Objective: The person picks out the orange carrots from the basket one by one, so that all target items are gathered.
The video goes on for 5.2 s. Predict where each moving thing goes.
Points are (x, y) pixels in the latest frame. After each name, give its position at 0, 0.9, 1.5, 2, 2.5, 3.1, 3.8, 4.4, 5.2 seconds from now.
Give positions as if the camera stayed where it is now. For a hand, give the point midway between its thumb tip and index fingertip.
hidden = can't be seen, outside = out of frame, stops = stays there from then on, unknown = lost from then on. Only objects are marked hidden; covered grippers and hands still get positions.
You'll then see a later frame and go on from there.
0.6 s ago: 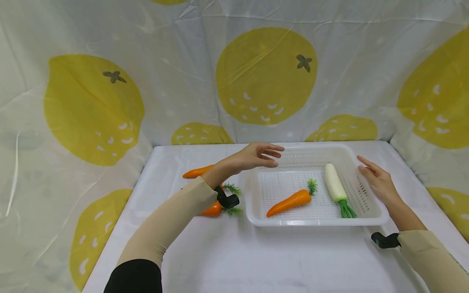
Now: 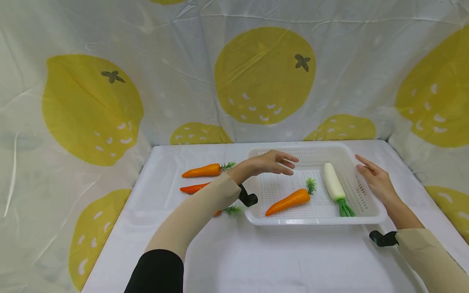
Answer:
orange carrot with green leaves: (292, 200) (292, 200) (294, 208) (293, 207) (294, 206) (296, 201) (306, 190) (295, 191) (255, 199)
left hand: (292, 168) (298, 189) (298, 200) (299, 203) (298, 203) (301, 199) (312, 186) (302, 187) (262, 195)

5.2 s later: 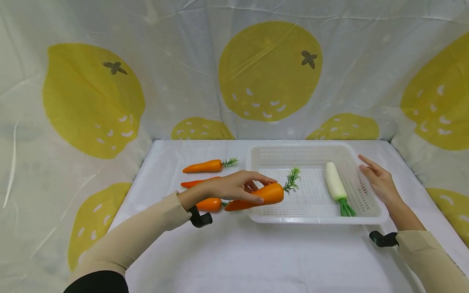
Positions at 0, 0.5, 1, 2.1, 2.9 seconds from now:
orange carrot with green leaves: (259, 197) (232, 206) (212, 223) (200, 232) (200, 230)
left hand: (265, 193) (236, 202) (217, 219) (205, 230) (204, 225)

